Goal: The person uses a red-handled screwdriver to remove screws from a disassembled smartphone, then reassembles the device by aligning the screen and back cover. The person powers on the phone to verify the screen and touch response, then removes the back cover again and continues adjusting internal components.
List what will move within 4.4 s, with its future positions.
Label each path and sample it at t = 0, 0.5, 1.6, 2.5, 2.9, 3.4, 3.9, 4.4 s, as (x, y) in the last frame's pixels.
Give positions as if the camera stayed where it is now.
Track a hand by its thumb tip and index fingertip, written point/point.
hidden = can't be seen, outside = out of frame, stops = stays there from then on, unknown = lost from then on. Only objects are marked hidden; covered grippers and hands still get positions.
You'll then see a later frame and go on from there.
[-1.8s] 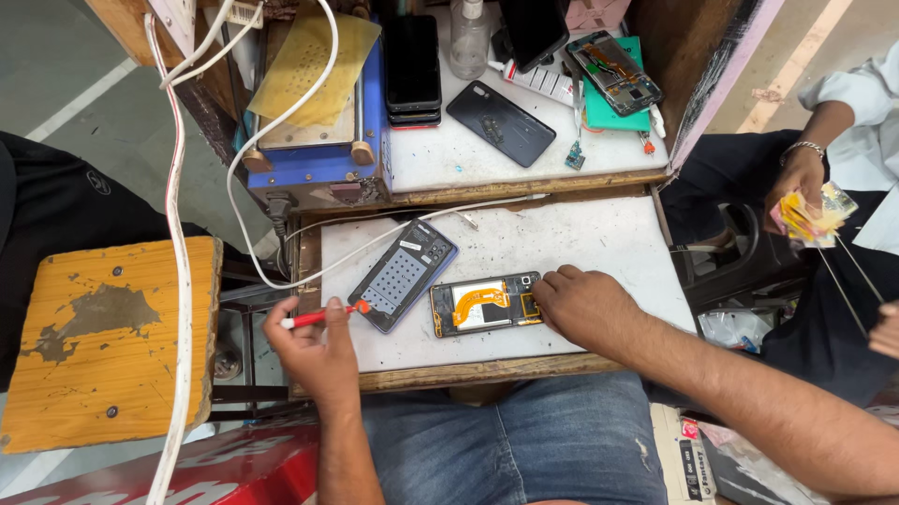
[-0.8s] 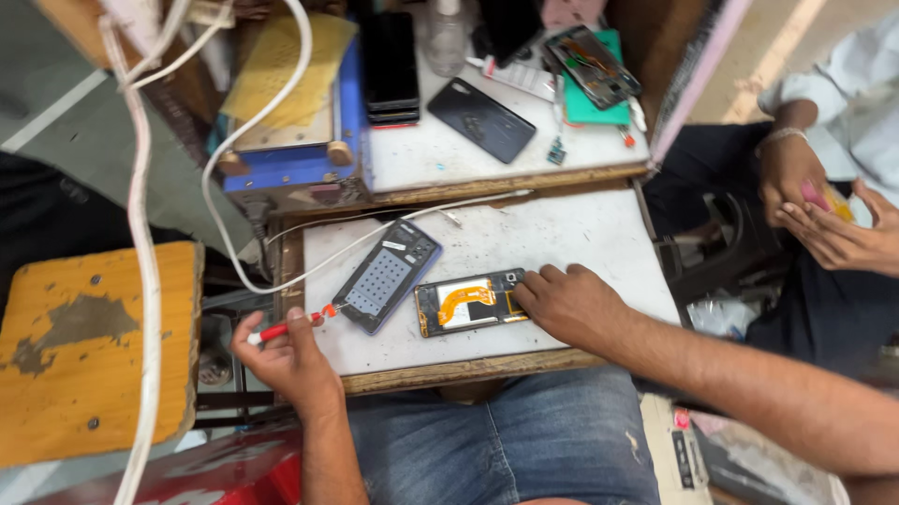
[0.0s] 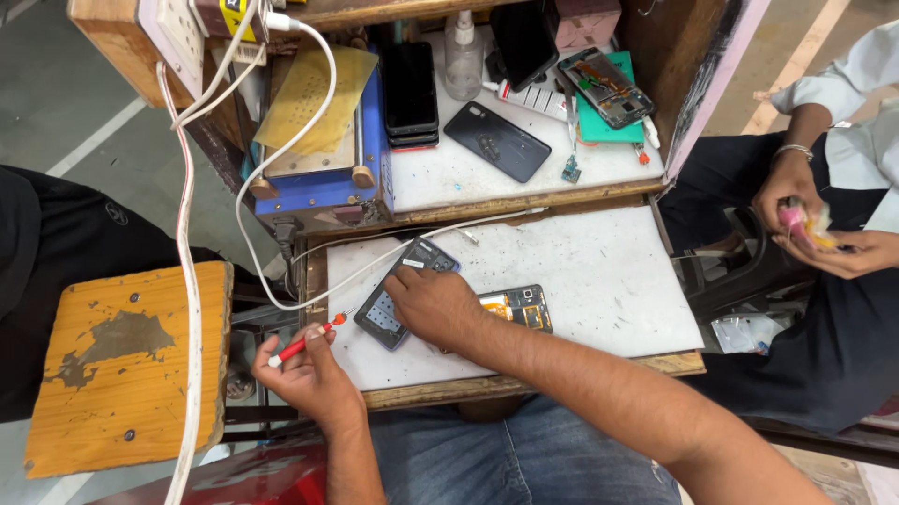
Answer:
red-handled screwdriver: (302, 344) (344, 339) (352, 327) stops
opened smartphone with orange flex cable: (503, 313) (503, 313) (519, 285) (526, 247) (535, 250) (533, 257) stops
black phone inner frame with coil: (523, 309) (523, 309) (539, 278) hidden hidden hidden hidden hidden
left hand: (314, 332)/(279, 338) (346, 347)/(338, 340) (480, 341)/(467, 314) (482, 310)/(475, 296) (418, 226)/(412, 237) (349, 215)/(340, 204) (361, 209)/(348, 207) (414, 261)/(408, 256)
right hand: (399, 305)/(400, 291) (540, 287)/(536, 278) (568, 312)/(561, 285) (541, 232)/(524, 228) (545, 228)/(522, 224) (540, 235)/(519, 220) (541, 236)/(517, 222) (540, 243)/(523, 228)

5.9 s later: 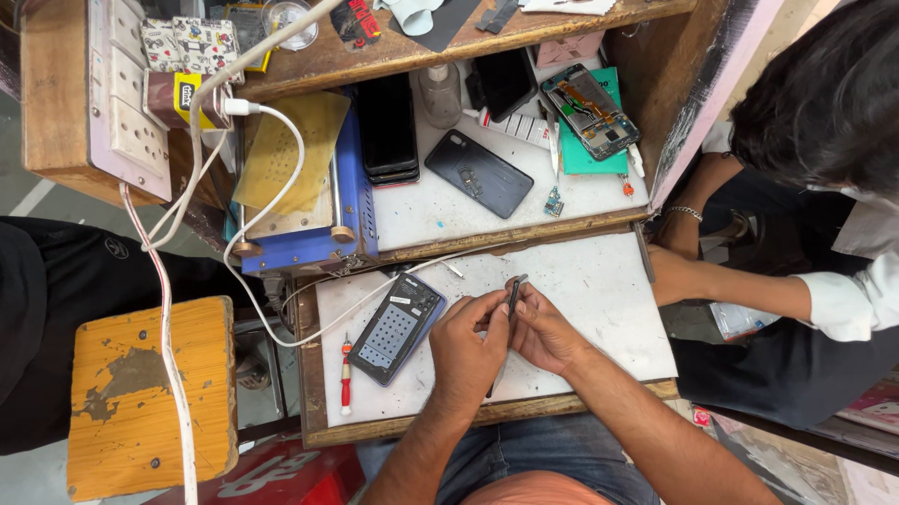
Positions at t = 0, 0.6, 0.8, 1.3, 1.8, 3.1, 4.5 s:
opened smartphone with orange flex cable: (508, 323) (510, 306) (510, 306) (500, 339) (508, 314) (503, 342) (491, 360)
left hand: (503, 308)/(503, 291) (506, 305)/(503, 289) (509, 307)/(504, 290) (500, 300)/(502, 290) (499, 303)/(497, 289) (361, 265)/(358, 268) (448, 317)/(449, 325)
right hand: (518, 302)/(505, 290) (516, 300)/(505, 291) (514, 293)/(508, 289) (513, 297)/(499, 291) (511, 299)/(500, 289) (509, 300)/(491, 282) (474, 322)/(470, 305)

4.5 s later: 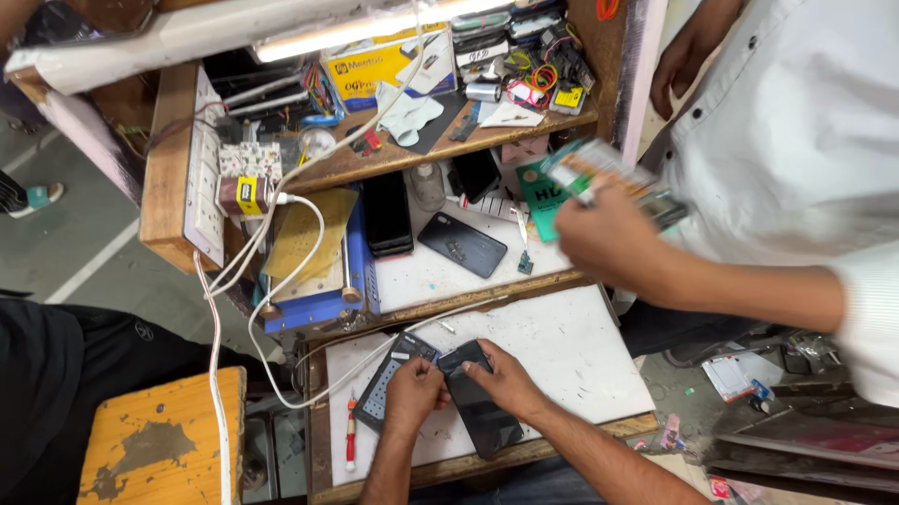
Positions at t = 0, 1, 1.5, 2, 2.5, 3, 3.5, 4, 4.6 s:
opened smartphone with orange flex cable: (479, 398) (472, 377) (474, 362) (476, 355) (445, 360) (437, 355) (441, 351) (445, 347) (453, 347)
small SIM card tray: (434, 365) (381, 381) (393, 375) stops
left hand: (440, 366)/(441, 374) (387, 373)/(389, 366) (450, 378)/(443, 364) (444, 349)/(419, 313) (438, 352)/(402, 319) (447, 349)/(401, 317) (457, 345)/(411, 312) (469, 346)/(415, 306) (478, 349)/(427, 306)
right hand: (461, 363)/(458, 351) (466, 340)/(460, 329) (500, 347)/(505, 336) (512, 379)/(528, 373) (491, 392)/(475, 373) (489, 397)/(477, 377) (493, 390)/(483, 371) (491, 385)/(483, 359) (491, 372)/(485, 355)

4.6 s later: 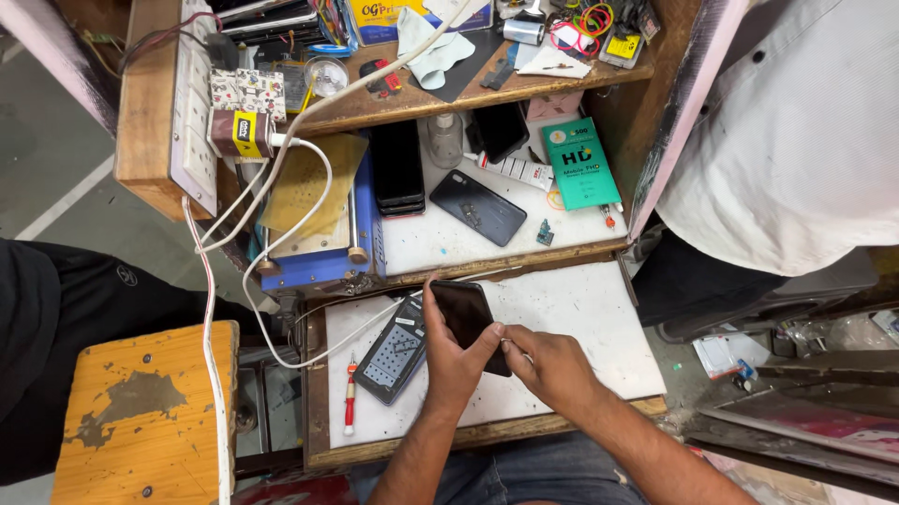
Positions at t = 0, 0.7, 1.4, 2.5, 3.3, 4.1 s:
opened smartphone with orange flex cable: (469, 321) (486, 326) (494, 326) (520, 345) (531, 348) (480, 332)
left hand: (499, 327)/(444, 274) (503, 345)/(459, 273) (523, 349)/(467, 285) (512, 361)/(514, 314) (520, 366)/(535, 319) (462, 318)/(441, 304)
right hand: (507, 349)/(502, 331) (516, 334)/(510, 312) (524, 325)/(515, 309) (559, 359)/(536, 337) (553, 346)/(551, 336) (535, 359)/(518, 336)

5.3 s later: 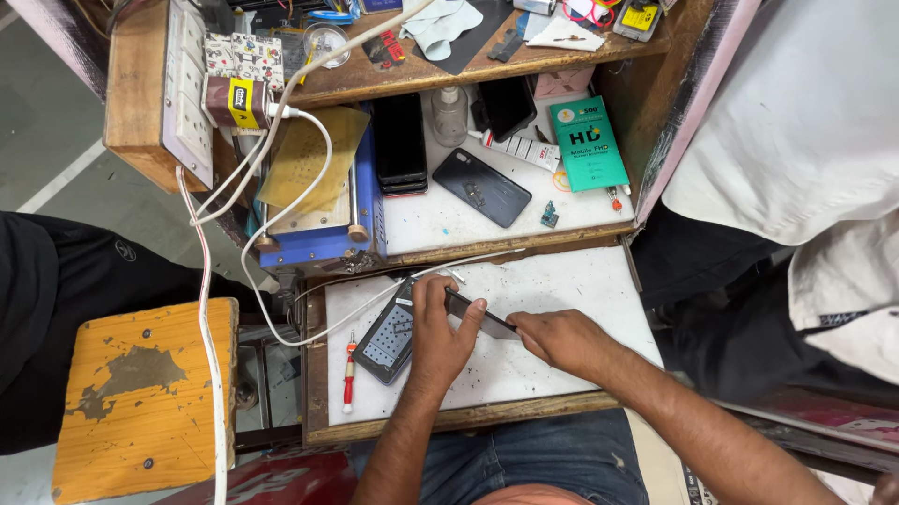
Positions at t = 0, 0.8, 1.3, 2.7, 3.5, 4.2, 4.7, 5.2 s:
opened smartphone with orange flex cable: (480, 317) (481, 316) (483, 314) (494, 314) (492, 312) (514, 326) (527, 319) (548, 341)
left hand: (482, 303)/(456, 285) (478, 299)/(459, 281) (487, 303)/(467, 279) (521, 323)/(479, 266) (511, 332)/(461, 273) (513, 340)/(500, 304) (516, 335)/(517, 305) (547, 362)/(542, 329)
right hand: (520, 336)/(512, 321) (511, 330)/(506, 317) (512, 329)/(506, 317) (504, 308)/(496, 282) (522, 306)/(512, 295) (564, 339)/(534, 309) (560, 327)/(552, 306) (605, 297)/(579, 289)

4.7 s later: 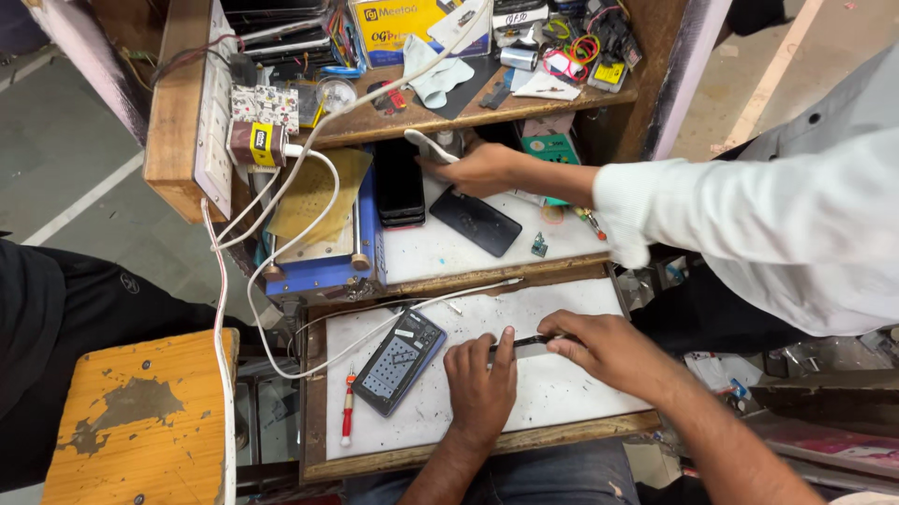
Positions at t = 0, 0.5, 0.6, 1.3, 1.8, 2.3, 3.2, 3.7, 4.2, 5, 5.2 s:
opened smartphone with orange flex cable: (520, 342) (541, 367) (544, 364) (523, 335) (523, 342) (518, 347) (519, 347) (492, 356) (477, 363) (517, 346) (525, 360)
black phone inner frame with coil: hidden (555, 366) (557, 364) (531, 324) (487, 334) (410, 340) (402, 347) stops
left hand: (509, 360)/(509, 329) (540, 387)/(535, 353) (540, 395)/(533, 354) (527, 378)/(496, 331) (501, 375)/(466, 339) (419, 374)/(385, 337) (525, 397)/(503, 347) (453, 367)/(505, 363) (447, 373)/(494, 367) (523, 399)/(499, 347) (560, 493)/(555, 419)
right hand: (551, 349)/(543, 329) (594, 322)/(569, 315) (602, 315)/(576, 308) (569, 298)/(529, 287) (566, 295)/(529, 285) (562, 297)/(527, 288) (565, 301)/(522, 285) (532, 344)/(513, 319) (510, 363)/(497, 343) (545, 329)/(498, 321) (560, 330)/(504, 324)

